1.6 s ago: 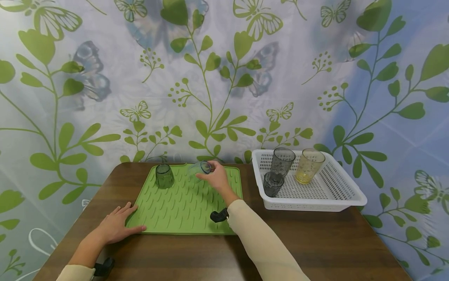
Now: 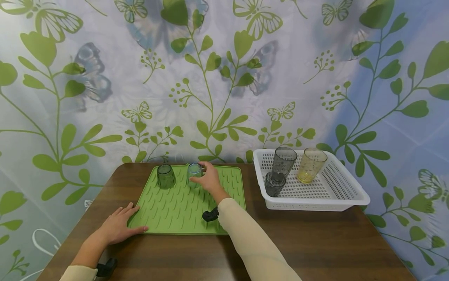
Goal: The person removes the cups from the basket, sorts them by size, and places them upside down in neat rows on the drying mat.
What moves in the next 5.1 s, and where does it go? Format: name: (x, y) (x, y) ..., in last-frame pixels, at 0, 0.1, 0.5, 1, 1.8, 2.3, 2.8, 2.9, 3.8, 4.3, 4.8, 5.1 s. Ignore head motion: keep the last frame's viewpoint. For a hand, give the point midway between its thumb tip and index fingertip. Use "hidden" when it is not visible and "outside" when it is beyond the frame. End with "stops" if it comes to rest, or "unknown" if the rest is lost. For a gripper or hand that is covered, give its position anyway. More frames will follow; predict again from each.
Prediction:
right hand: (197, 170) (196, 170) (196, 170) (197, 171) (206, 170) (213, 170) (229, 170) (232, 170) (259, 170) (271, 170) (278, 171) (281, 172)

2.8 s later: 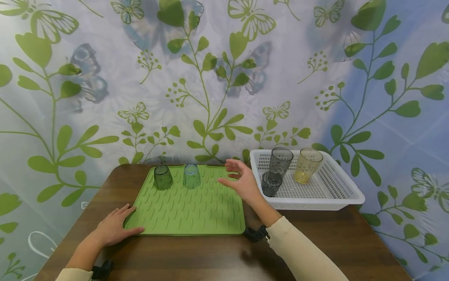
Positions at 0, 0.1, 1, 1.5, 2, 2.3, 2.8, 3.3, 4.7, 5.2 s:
left hand: (141, 218) (141, 218) (144, 217) (158, 212) (170, 206) (176, 204) (186, 203) (193, 204) (201, 206) (207, 203)
right hand: (225, 170) (229, 170) (255, 171) (267, 170) (274, 171) (277, 172) (277, 175) (277, 178) stops

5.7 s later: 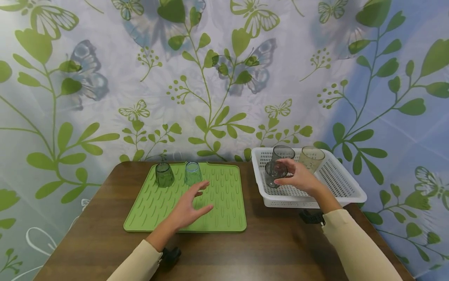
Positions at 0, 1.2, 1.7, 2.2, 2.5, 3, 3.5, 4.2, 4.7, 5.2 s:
small dark gray glass: (276, 174) (265, 164) (260, 162) (253, 164) (249, 164) (247, 165) (248, 166) (249, 171) (247, 173) (241, 170)
left hand: (215, 194) (236, 173) (239, 169) (244, 166) (247, 164) (247, 165) (245, 165) (243, 171) (242, 173) (231, 171)
right hand: (279, 172) (267, 163) (262, 162) (255, 165) (252, 166) (249, 168) (252, 166) (255, 169) (253, 172) (247, 169)

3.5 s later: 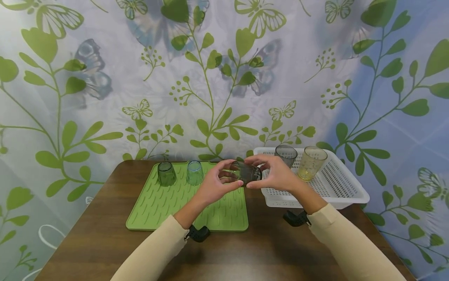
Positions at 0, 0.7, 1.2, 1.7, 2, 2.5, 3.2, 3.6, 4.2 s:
small dark gray glass: (245, 173) (246, 178) (243, 180) (237, 177) (234, 174) (229, 171) (227, 168) stops
left hand: (242, 172) (240, 178) (238, 180) (228, 178) (215, 180) (188, 187) (166, 198) (159, 205) (152, 210)
right hand: (250, 173) (253, 176) (250, 179) (244, 176) (241, 173) (237, 169) (235, 166) (234, 164) (232, 163)

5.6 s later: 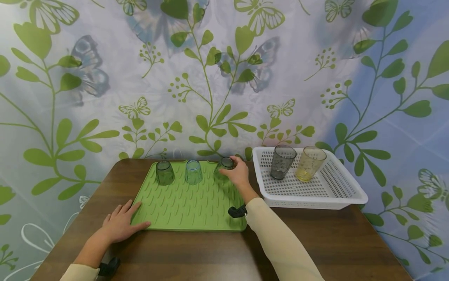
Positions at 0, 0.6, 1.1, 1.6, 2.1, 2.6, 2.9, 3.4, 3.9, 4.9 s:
right hand: (228, 163) (225, 165) (224, 167) (222, 167) (224, 168) (224, 167) (229, 167) (252, 164) (279, 158) (310, 147)

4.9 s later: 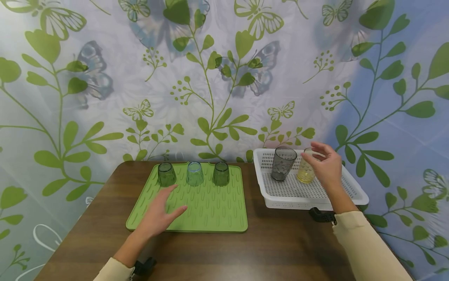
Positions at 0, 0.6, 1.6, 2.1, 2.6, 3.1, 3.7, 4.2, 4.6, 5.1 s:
large yellow glass: (309, 166) (309, 166) (310, 164) (310, 163) (309, 160) (313, 155) (312, 152) (293, 158) (281, 159) (270, 163)
left hand: (184, 196) (200, 195) (216, 194) (218, 192) (219, 190) (226, 184) (231, 177) (233, 177) (234, 175) (240, 172)
right hand: (310, 148) (318, 145) (321, 153) (318, 156) (316, 154) (318, 149) (315, 146) (293, 155) (284, 161) (272, 166)

